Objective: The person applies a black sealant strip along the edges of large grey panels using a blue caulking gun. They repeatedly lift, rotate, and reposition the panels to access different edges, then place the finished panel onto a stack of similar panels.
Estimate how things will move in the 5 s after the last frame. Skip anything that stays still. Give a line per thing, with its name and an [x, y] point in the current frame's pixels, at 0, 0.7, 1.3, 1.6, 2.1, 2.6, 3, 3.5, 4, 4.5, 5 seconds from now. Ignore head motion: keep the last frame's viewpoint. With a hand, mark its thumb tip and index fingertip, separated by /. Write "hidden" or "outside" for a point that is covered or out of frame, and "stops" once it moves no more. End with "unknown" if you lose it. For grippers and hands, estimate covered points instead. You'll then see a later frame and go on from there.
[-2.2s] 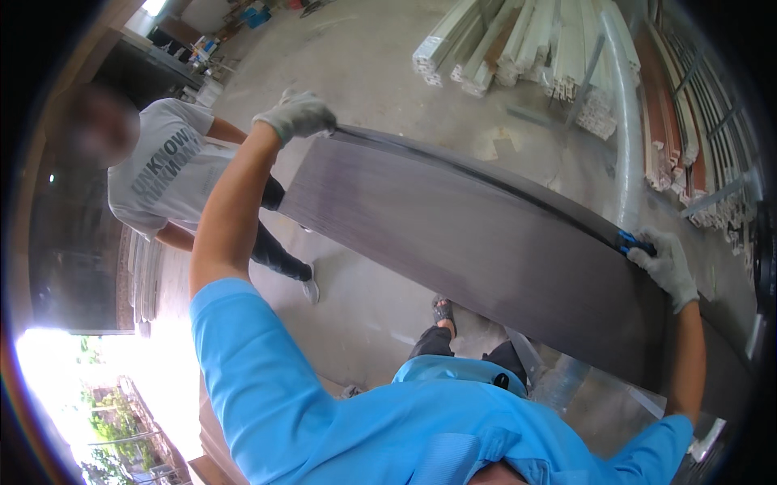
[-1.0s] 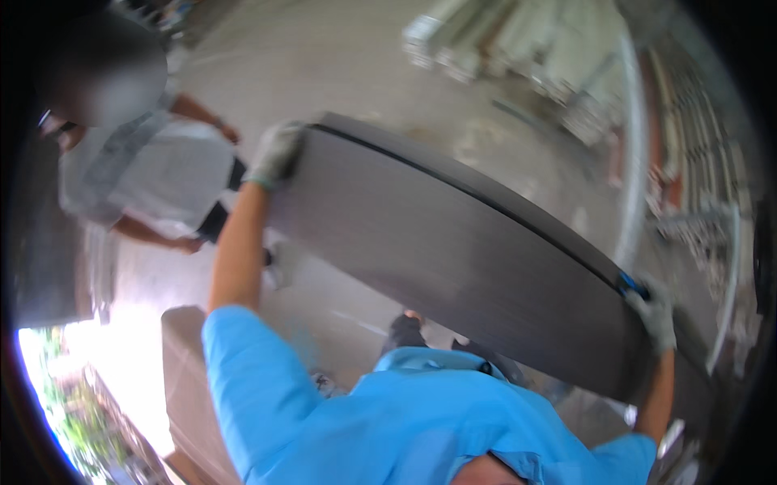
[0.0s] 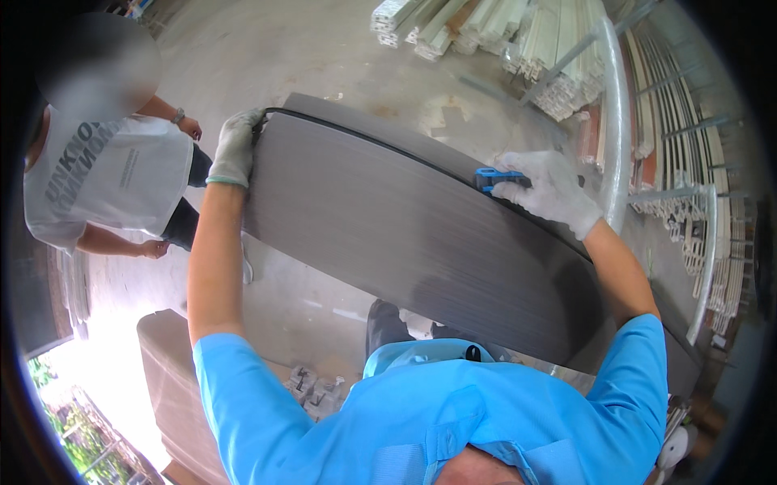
long grey wood-grain panel: [443, 236] [448, 233] [422, 219] [422, 208] [448, 186] [466, 163] [467, 161] [471, 163] [469, 185] [467, 192] [482, 233]
blue-handled hand tool: [500, 181] [430, 140] [437, 142] [314, 97] [320, 85] [455, 129] [457, 128] [458, 123] [451, 121] [435, 133] [466, 271]
black rubber sealing strip: [267, 113] [272, 108] [294, 109] [292, 107] [295, 102] [279, 114] stops
left hand: [259, 109]/[269, 109] [263, 107]/[270, 109] [287, 106]/[290, 107] [284, 110]/[295, 100] [300, 98]/[304, 100] [289, 221]/[302, 207] [279, 216]/[297, 207] [320, 239]/[332, 216] [274, 211]/[275, 197] [291, 220]/[290, 201] [432, 310]/[436, 281]
right hand: [501, 191]/[504, 173] [433, 152]/[429, 134] [433, 153]/[443, 139] [311, 103]/[328, 88] [316, 94]/[328, 78] [447, 126]/[456, 122] [448, 120]/[458, 128] [450, 122]/[454, 120] [447, 124]/[459, 131] [430, 142]/[439, 133] [489, 281]/[498, 234]

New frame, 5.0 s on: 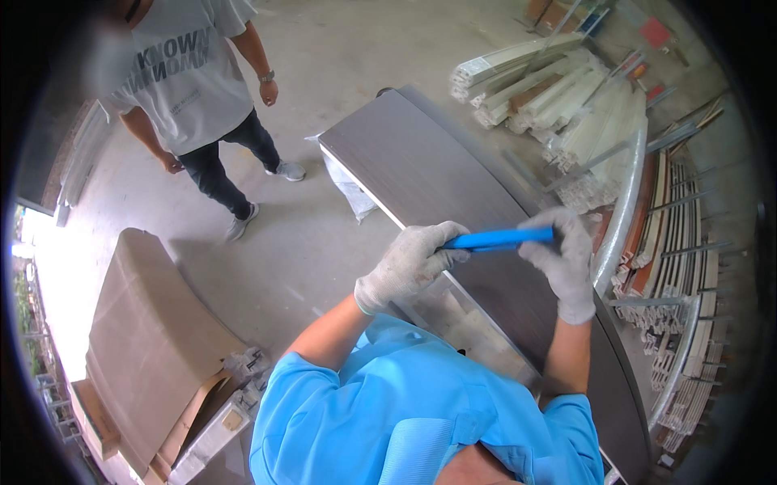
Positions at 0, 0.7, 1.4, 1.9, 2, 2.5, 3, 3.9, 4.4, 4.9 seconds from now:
blue-handled hand tool: [500, 239] [506, 214] [372, 169] [384, 167] [395, 199] [433, 314] [419, 303] [516, 403] outside outside
black rubber sealing strip: [384, 91] [384, 91] [366, 125] [366, 129] [363, 125] [300, 61] [349, 142] [470, 361] [495, 446] [553, 435]
left hand: [462, 268]/[469, 250] [366, 81]/[375, 71] [343, 132]/[343, 147] [344, 129]/[345, 150] [343, 126]/[347, 144] [302, 33]/[313, 42] unknown
right hand: [518, 245]/[531, 213] [499, 235]/[501, 227] [361, 204]/[366, 202] [398, 197]/[404, 200] [402, 207]/[408, 212] [427, 312]/[434, 321] [408, 310]/[407, 311] [498, 386]/[499, 381] outside [528, 481]/[523, 476]

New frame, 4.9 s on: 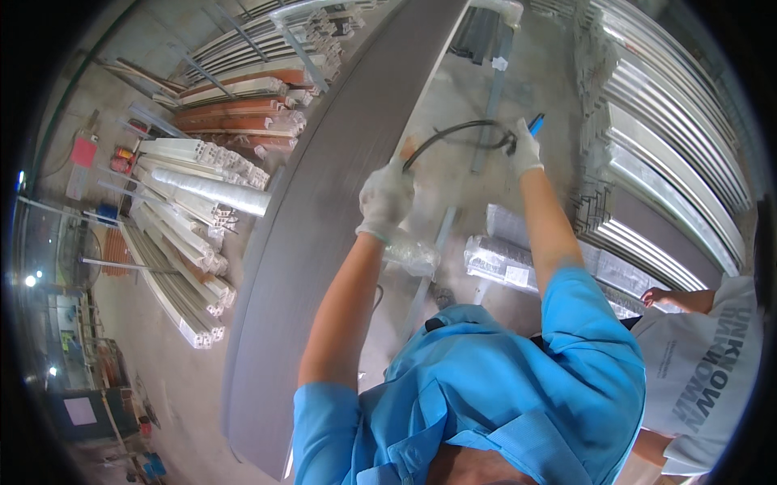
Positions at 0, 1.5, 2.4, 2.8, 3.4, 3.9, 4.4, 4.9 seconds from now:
long grey wood-grain panel: [322, 206] [322, 206] [322, 206] [328, 316] [328, 316] [291, 296] [329, 268] [353, 187]
blue-handled hand tool: [533, 127] [230, 331] [226, 390] [229, 387] [224, 416] [227, 419] [293, 286] [450, 245]
black rubber sealing strip: [447, 131] hidden hidden hidden hidden hidden hidden [378, 245]
left hand: [414, 171]/[410, 164] [235, 460]/[238, 458] [234, 444]/[227, 441] [251, 443]/[253, 427] [251, 441]/[252, 426] [254, 448]/[250, 440] [241, 356]/[242, 354] [286, 186]/[286, 184]
right hand: [519, 115]/[517, 124] [233, 339]/[235, 329] [231, 393]/[221, 385] [231, 389]/[225, 385] [226, 419]/[223, 415] [230, 417]/[227, 410] [292, 298]/[287, 275] [448, 249]/[454, 234]

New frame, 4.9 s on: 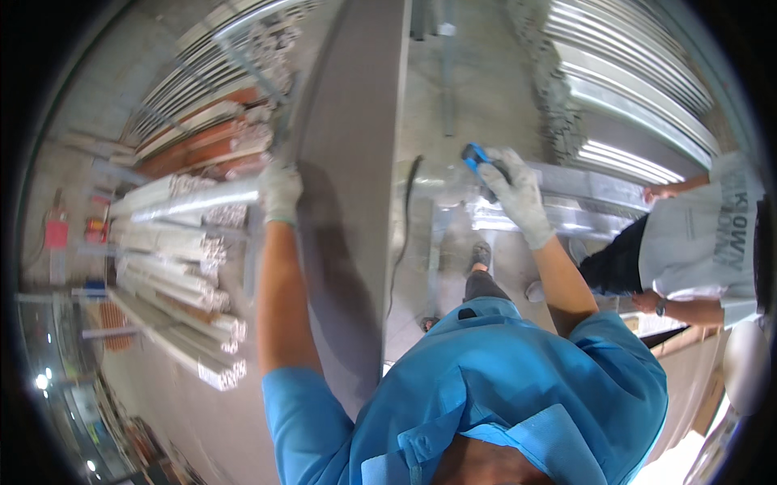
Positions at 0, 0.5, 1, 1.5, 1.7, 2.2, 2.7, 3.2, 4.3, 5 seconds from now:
long grey wood-grain panel: [346, 170] [337, 108] [329, 83] [324, 43] [335, 20] [331, 22] [312, 16] [298, 1] [365, 15] outside
blue-handled hand tool: [482, 164] [545, 114] [568, 222] [567, 262] [558, 250] [555, 190] [524, 185] [508, 191] [544, 144] [498, 4]
left hand: [290, 168]/[288, 167] [286, 125]/[279, 129] [277, 127]/[273, 136] [272, 96]/[264, 105] [285, 60]/[274, 68] [304, 25]/[297, 29] [298, 18]/[291, 22] outside [336, 2]/[328, 5] outside/[346, 3]
right hand: [482, 165]/[481, 154] [545, 111]/[544, 111] [569, 216]/[568, 221] [568, 249]/[565, 255] [560, 236]/[557, 243] [553, 179]/[553, 188] [520, 183]/[531, 186] [516, 197]/[518, 192] [535, 144]/[540, 148] [489, 5]/[494, 6]

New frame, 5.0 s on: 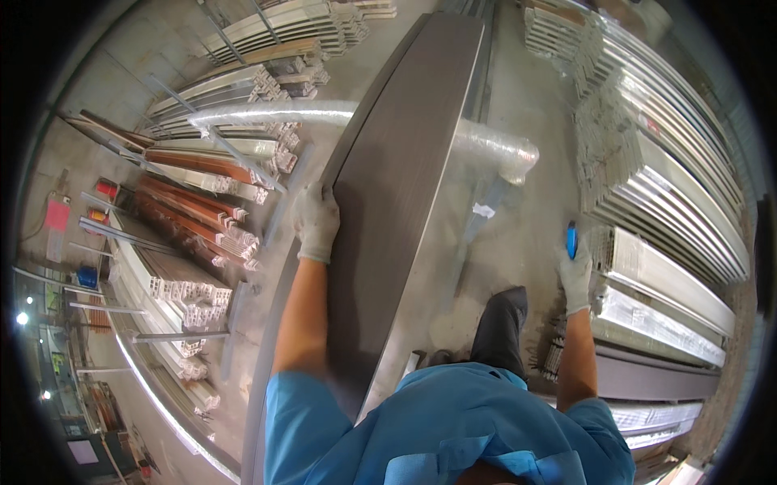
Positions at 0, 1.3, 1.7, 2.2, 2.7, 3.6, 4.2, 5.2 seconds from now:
long grey wood-grain panel: [376, 224] [403, 134] [426, 93] [414, 101] [398, 136] [415, 157] stops
blue-handled hand tool: [572, 241] [546, 82] [490, 31] [483, 34] [479, 37] [502, 101] [526, 146] hidden
left hand: [328, 184]/[321, 193] [381, 79]/[377, 85] [405, 46]/[402, 49] [425, 34]/[425, 35] [382, 79]/[379, 84] [517, 105]/[506, 112] [543, 140]/[530, 149] [540, 340]/[534, 350]
right hand: [556, 241]/[564, 236] [536, 83]/[537, 88] [481, 30]/[483, 37] [480, 43]/[484, 44] [475, 40]/[474, 44] [511, 85]/[494, 103] [521, 137]/[522, 158] [501, 221]/[492, 217]

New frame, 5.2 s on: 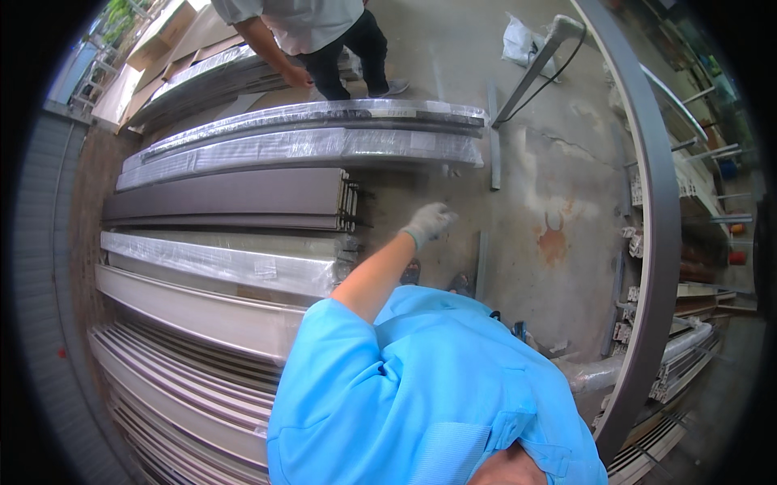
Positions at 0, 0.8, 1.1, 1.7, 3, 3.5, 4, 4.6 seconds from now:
long grey wood-grain panel: [658, 224] [658, 224] [658, 224] [658, 224] [658, 224] [640, 213] [639, 202] [630, 199]
left hand: [455, 220]/[447, 209] [527, 351]/[525, 348] [526, 354]/[528, 354] [508, 347]/[508, 348] [492, 244]/[485, 249] [611, 195]/[599, 197] [639, 178]/[640, 183] [641, 180]/[630, 178]
right hand: [518, 330]/[519, 331] [524, 311]/[525, 312] [518, 316]/[520, 316] [493, 354]/[490, 351] [494, 321]/[504, 314] [668, 301]/[674, 301] [665, 291]/[657, 297] [656, 296]/[647, 301]

